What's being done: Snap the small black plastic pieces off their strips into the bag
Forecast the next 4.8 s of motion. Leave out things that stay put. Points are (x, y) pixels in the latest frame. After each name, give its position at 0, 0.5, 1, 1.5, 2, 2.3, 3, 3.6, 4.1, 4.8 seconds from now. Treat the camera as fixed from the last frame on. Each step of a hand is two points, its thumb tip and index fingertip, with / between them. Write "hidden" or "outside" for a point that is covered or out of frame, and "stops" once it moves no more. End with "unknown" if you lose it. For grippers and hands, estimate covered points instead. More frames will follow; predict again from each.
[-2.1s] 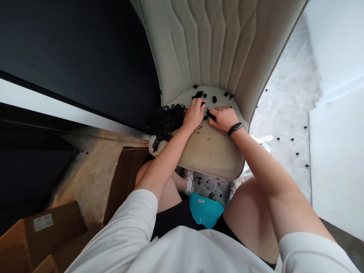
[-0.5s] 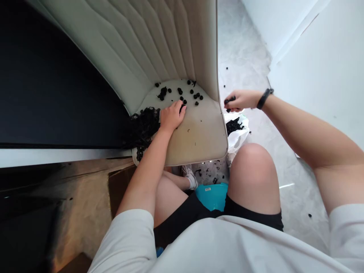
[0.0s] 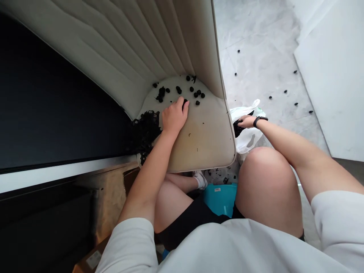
black plastic strip with pieces: (161, 94) (161, 94) (161, 94) (161, 94) (161, 94) (161, 94) (161, 94) (160, 90) (159, 87) (164, 123)
left hand: (189, 102)/(186, 105) (180, 94)/(180, 101) (190, 97)/(187, 100) (188, 95)/(188, 98) (153, 85)/(164, 93) (151, 88)/(157, 96) (148, 89)/(155, 94) (174, 96)/(172, 90) (161, 86)/(164, 88) (158, 113)/(171, 112)
right hand: (238, 126)/(240, 127) (234, 119)/(236, 124) (239, 125)/(248, 131) (191, 110)/(186, 88) (177, 104)/(181, 96) (173, 109)/(176, 102) (185, 95)/(188, 97) (178, 92)/(184, 91) (179, 89)/(186, 87) (180, 89)/(186, 92)

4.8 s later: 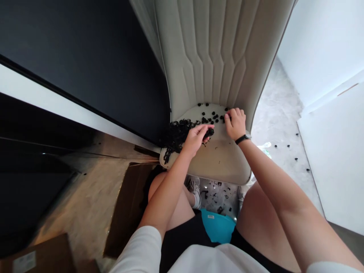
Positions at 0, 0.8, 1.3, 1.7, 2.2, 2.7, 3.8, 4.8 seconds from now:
black plastic strip with pieces: (209, 133) (214, 146) (213, 146) (215, 153) (218, 145) (217, 147) (222, 146) (218, 148)
left hand: (208, 124)/(213, 127) (219, 144)/(212, 153) (220, 147)/(212, 151) (218, 144)/(214, 152) (220, 144)/(211, 150) (218, 146)/(213, 154) (222, 146)/(214, 152) (220, 145)/(210, 152)
right hand: (225, 115)/(224, 118) (218, 142)/(221, 151) (215, 143)/(222, 153) (217, 143)/(221, 154) (219, 142)/(223, 152) (218, 144)/(222, 154) (224, 141)/(228, 152) (242, 165)/(255, 174)

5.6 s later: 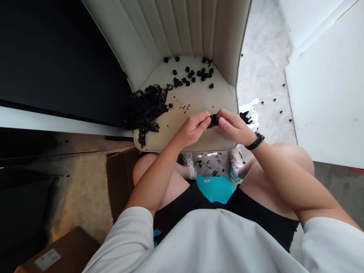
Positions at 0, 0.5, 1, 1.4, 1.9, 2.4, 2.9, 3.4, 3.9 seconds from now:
black plastic strip with pieces: (213, 120) (208, 118) (204, 120) (204, 125) (206, 124) (182, 108) (184, 111) (200, 125) hidden
left hand: (212, 119)/(206, 128) (213, 116)/(204, 127) (211, 119)/(202, 129) (211, 123)/(202, 133) (209, 121)/(201, 129) (187, 107)/(181, 119) (192, 109)/(194, 106) (212, 124)/(202, 128) (156, 98)/(152, 88)
right hand: (218, 119)/(220, 126) (213, 113)/(214, 123) (208, 120)/(210, 122) (210, 122)/(210, 125) (211, 121)/(211, 125) (221, 110)/(221, 107) (274, 95)/(268, 87) (262, 99)/(258, 99) (236, 104)/(236, 107)

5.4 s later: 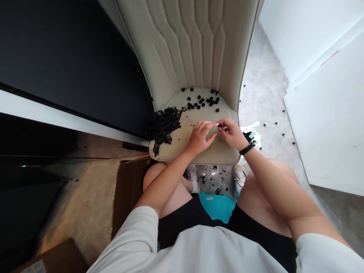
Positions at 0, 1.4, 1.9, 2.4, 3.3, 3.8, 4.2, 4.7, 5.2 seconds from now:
handful of small black plastic pieces: (204, 102) (202, 102) (195, 103) (212, 105) (187, 101) (185, 107) (187, 107) (195, 107) (193, 107)
left hand: (214, 133)/(217, 125) (217, 136)/(220, 137) (217, 135)/(219, 136) (205, 124)/(207, 125) (208, 125)/(211, 128) (208, 126)/(210, 129) (208, 127)/(210, 130) (209, 128)/(211, 131) (211, 130)/(213, 132)
right hand: (216, 128)/(215, 125) (197, 105)/(203, 101) (193, 108)/(197, 108) (210, 104)/(214, 104) (183, 104)/(186, 103) (182, 107)/(185, 105) (184, 107)/(189, 105) (192, 113)/(196, 111) (190, 112)/(193, 110)

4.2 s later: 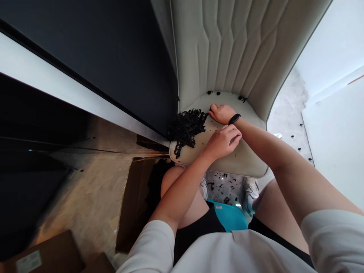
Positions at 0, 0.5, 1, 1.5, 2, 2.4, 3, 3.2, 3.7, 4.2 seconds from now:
handful of small black plastic pieces: (213, 111) (221, 113) (219, 112) (218, 112) (214, 113) (215, 119) (213, 123) (212, 124) (212, 127) hidden
left hand: (240, 136)/(241, 139) (241, 137)/(242, 140) (242, 139)/(243, 142) (224, 127)/(224, 129) (230, 132)/(231, 134) (240, 143)/(240, 145) (240, 146)/(239, 149) (236, 145)/(234, 149) (238, 148)/(235, 151) (239, 154)/(236, 156)
right hand: (209, 111)/(212, 109) (216, 118)/(218, 116) (213, 117)/(215, 115) (213, 116)/(215, 115) (208, 115)/(211, 113) (209, 123)/(211, 121) (208, 119)/(211, 122) (206, 126)/(209, 124) (208, 130)/(209, 127) (207, 129)/(206, 128)

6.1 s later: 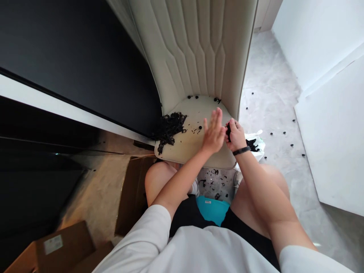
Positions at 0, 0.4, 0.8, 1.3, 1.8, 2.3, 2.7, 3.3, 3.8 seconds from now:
left hand: (223, 125)/(222, 112) (203, 121)/(202, 121) (216, 99)/(215, 98) (198, 95)/(197, 95) (197, 98)/(196, 97) (201, 99)/(202, 98) (203, 99)/(203, 98) (189, 92)/(190, 91) (191, 102)/(192, 101)
right hand: (232, 113)/(229, 124) (232, 114)/(230, 124) (231, 116)/(228, 126) (232, 115)/(230, 126) (233, 117)/(230, 128) (230, 119)/(228, 129) stops

